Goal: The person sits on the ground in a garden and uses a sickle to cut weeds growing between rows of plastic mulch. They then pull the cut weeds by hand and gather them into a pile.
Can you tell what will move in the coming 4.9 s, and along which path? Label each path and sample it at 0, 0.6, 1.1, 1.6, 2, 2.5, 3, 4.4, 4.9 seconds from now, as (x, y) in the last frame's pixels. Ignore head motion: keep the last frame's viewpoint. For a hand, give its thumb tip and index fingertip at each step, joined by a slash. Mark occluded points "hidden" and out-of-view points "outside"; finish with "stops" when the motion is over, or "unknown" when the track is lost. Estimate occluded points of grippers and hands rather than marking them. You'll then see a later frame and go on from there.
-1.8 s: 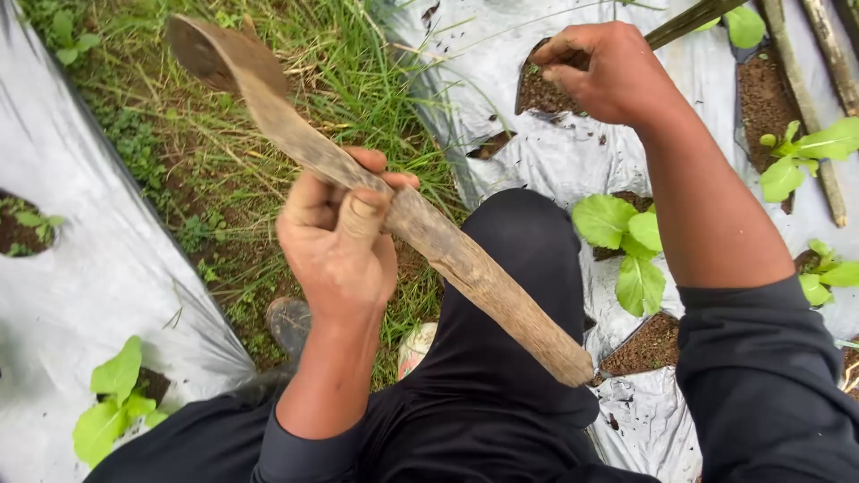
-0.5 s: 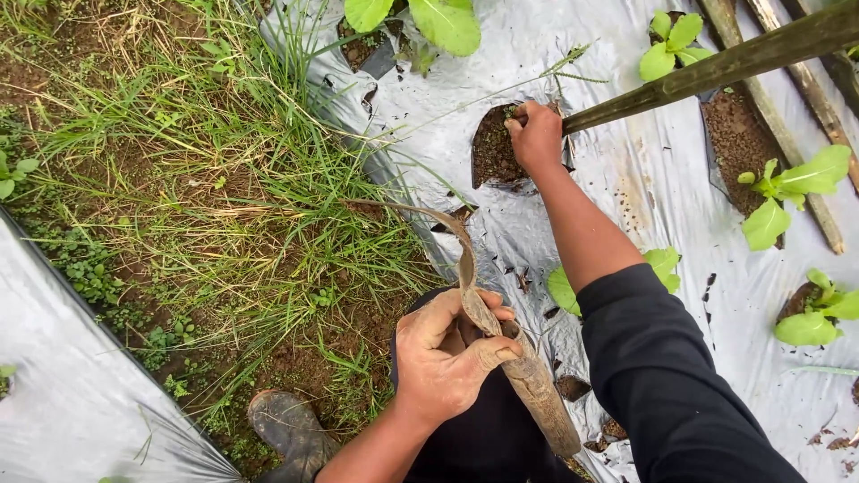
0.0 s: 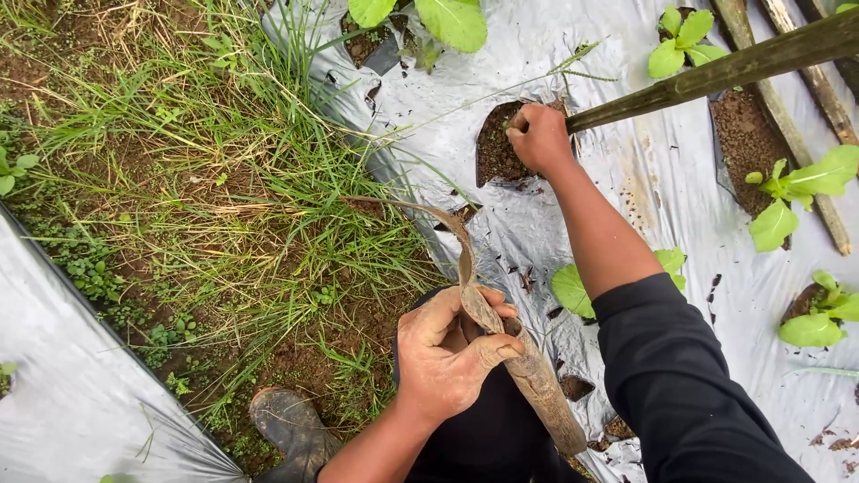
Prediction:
left hand: (521, 342)/(499, 308) (525, 349)/(502, 313) (523, 350)/(501, 321) (527, 347)/(503, 322) (526, 348)/(504, 329) (522, 351)/(498, 309) (518, 364)/(499, 319) stops
right hand: (513, 129)/(517, 138) (513, 131)/(510, 143) (550, 128)/(551, 138) (535, 142)/(550, 146) (536, 139)/(551, 146) (560, 128)/(537, 147) (573, 173)/(553, 169) (540, 145)/(547, 154) (518, 152)/(548, 153)

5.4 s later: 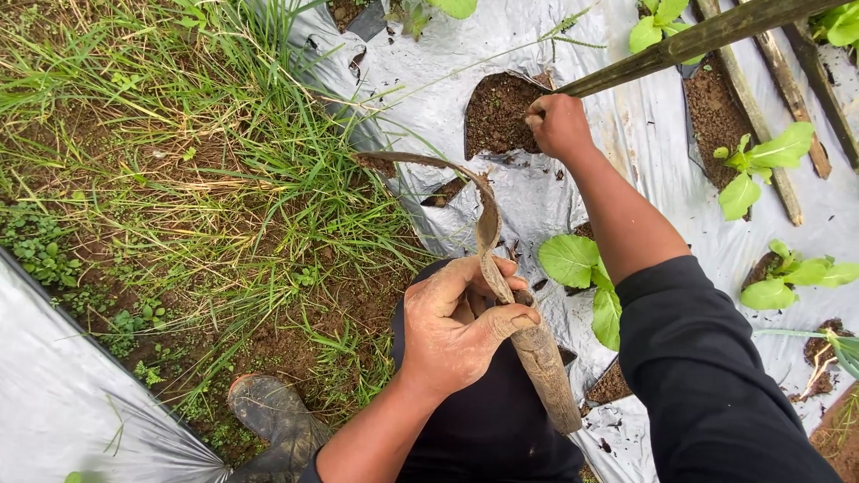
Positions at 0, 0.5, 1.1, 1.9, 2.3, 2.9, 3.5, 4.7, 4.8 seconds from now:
sickle with wooden handle: (499, 284) (498, 286) (479, 283) outside outside outside outside outside outside
left hand: (534, 313)/(513, 273) (535, 305)/(514, 270) (498, 291)/(484, 264) outside outside outside outside (237, 450)/(257, 432) (229, 448)/(251, 427)
right hand: (532, 116)/(529, 120) (513, 137)/(517, 138) (503, 122)/(504, 119) (345, 387)/(343, 403) (337, 434)/(340, 423) (315, 425)/(310, 391) (278, 363)/(268, 348) outside outside

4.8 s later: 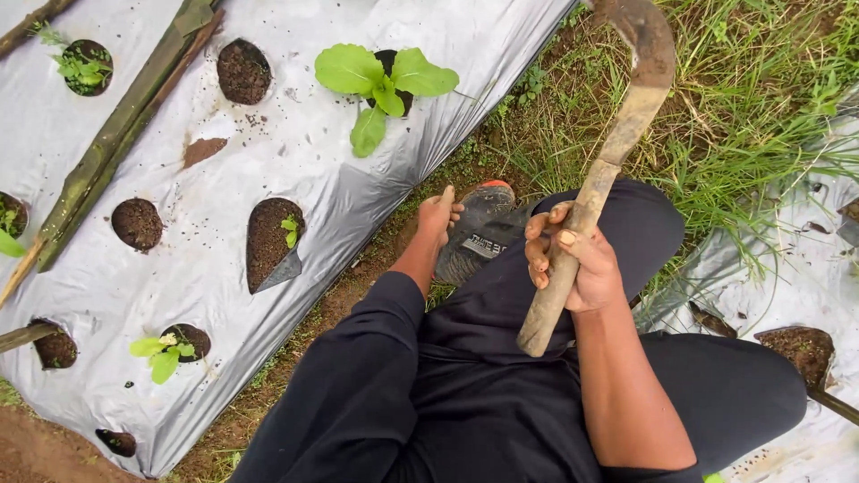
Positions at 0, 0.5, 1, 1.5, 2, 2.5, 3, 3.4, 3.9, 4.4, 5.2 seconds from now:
sickle with wooden handle: (600, 174) (597, 153) (581, 141) (584, 141) (583, 138) (583, 135) (578, 132) (575, 130) (576, 130) (576, 127) (576, 122)
left hand: (450, 188)/(453, 199) (447, 167)/(454, 172) (444, 178)/(448, 180) (436, 172)/(441, 173) (453, 160)/(458, 165) (450, 191)/(447, 188) (467, 140)/(476, 144) (463, 191)/(457, 196) (472, 139)/(483, 146) (478, 151)/(481, 162) (474, 158)/(471, 172)
right hand: (559, 236)/(554, 218) (552, 225)/(550, 205) (541, 216)/(537, 196) (543, 215)/(539, 196) (542, 212)/(539, 194) (541, 208)/(539, 189) (538, 208)/(536, 189) (538, 205)/(535, 184) (538, 206)/(534, 185) (537, 200)/(535, 181) (539, 197)/(536, 177)

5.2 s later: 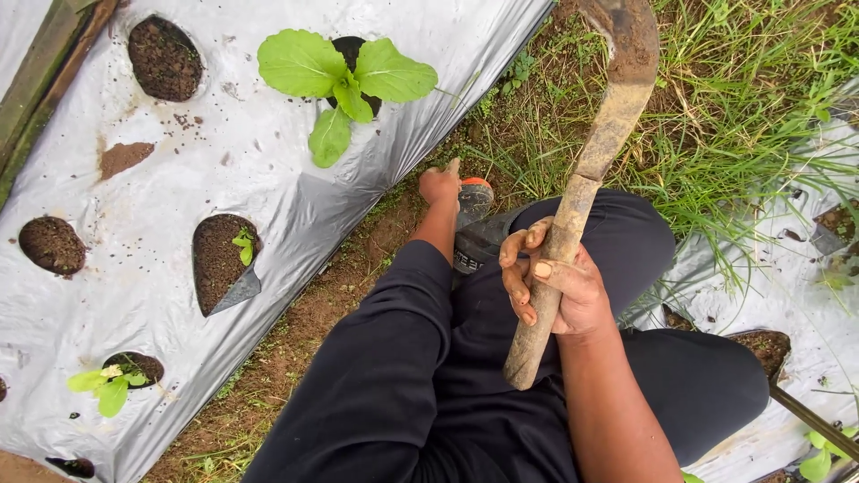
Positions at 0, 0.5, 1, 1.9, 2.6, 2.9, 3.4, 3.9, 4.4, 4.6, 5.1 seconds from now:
sickle with wooden handle: (582, 185) (583, 185) (584, 187) (588, 190) (596, 180) (599, 184) (605, 183) (615, 201) (849, 387) (833, 420) (760, 411)
left hand: (453, 161)/(448, 174) (443, 160)/(451, 165) (451, 179)/(431, 180) (447, 183)/(437, 165) (471, 174)/(468, 173) (495, 104)/(496, 114) (493, 130)/(495, 132) (429, 223)/(425, 218) (376, 275)/(386, 268) (385, 276)/(381, 251) (334, 253)/(333, 242)
right hand: (537, 270)/(533, 244) (538, 269)/(534, 243) (540, 270)/(535, 243) (543, 273)/(538, 246) (550, 265)/(545, 241) (551, 266)/(545, 242) (552, 267)/(548, 241) (551, 282)/(548, 257) (714, 419)/(728, 397) (709, 433)/(726, 422) (686, 422)/(704, 403)

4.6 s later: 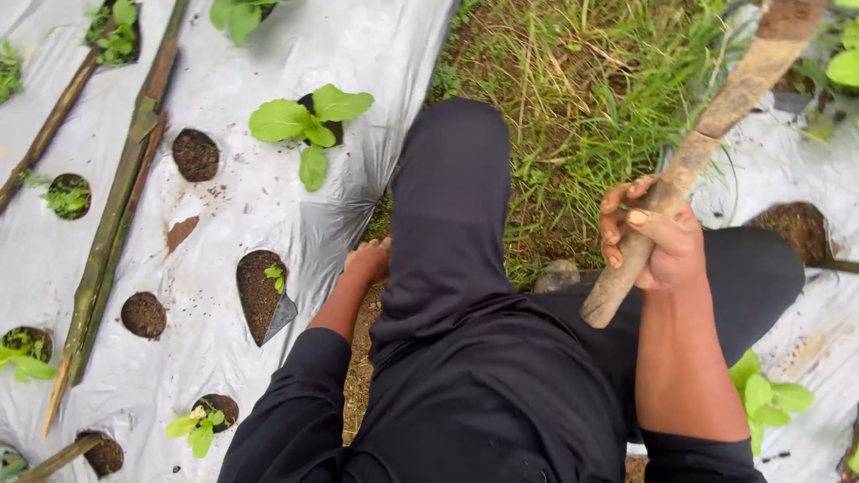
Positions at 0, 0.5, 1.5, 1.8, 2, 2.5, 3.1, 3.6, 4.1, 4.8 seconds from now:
sickle with wooden handle: (698, 148) (697, 202) (606, 184) (590, 191) (574, 186) (580, 173) (590, 176) (569, 188) (565, 192) (562, 193)
bunch of grassy weeds: hidden (487, 180) (487, 180) (487, 180) (488, 177) (464, 193) (460, 209) (456, 207) (450, 221) (446, 226)
left hand: (394, 262)/(387, 246) (344, 250)/(343, 244) (540, 128)/(530, 130) (515, 172)/(521, 169) (519, 161)/(526, 163) (508, 161)/(519, 156) (512, 184)/(524, 182) (531, 177)/(522, 179) (519, 169)/(512, 171) (505, 178)/(505, 173)
right hand: (629, 216)/(634, 197) (641, 241)/(653, 221) (597, 216)/(605, 207) (580, 221)/(593, 213) (561, 217)/(577, 210) (568, 200)/(579, 192) (574, 204)/(586, 198) (556, 219)/(571, 214) (548, 210)/(565, 213) (553, 212)/(561, 215)

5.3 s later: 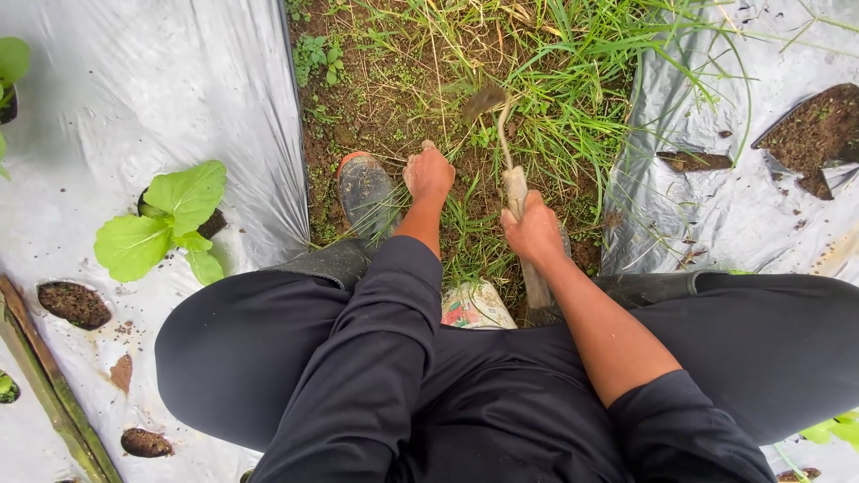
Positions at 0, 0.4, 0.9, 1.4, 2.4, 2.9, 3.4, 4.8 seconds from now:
sickle with wooden handle: (515, 188) (510, 191) (512, 192) (521, 190) (527, 179) (513, 200) (540, 182) (525, 179)
bunch of grassy weeds: (403, 195) (403, 196) (408, 194) (412, 193) (434, 197) (435, 197) (458, 237) (459, 235)
left hand: (443, 166)/(424, 147) (445, 165)/(431, 159) (443, 166)/(444, 179) (445, 168)/(446, 181) (445, 173)/(442, 183) (440, 174)/(439, 187) (454, 232)/(450, 235) (456, 206)/(453, 203)
right hand: (507, 218)/(516, 214) (506, 226)/(514, 222) (501, 228)/(518, 224) (509, 228)/(526, 224) (510, 214)/(526, 206) (506, 228)/(519, 221) (525, 219)/(543, 210) (514, 221)/(528, 205)

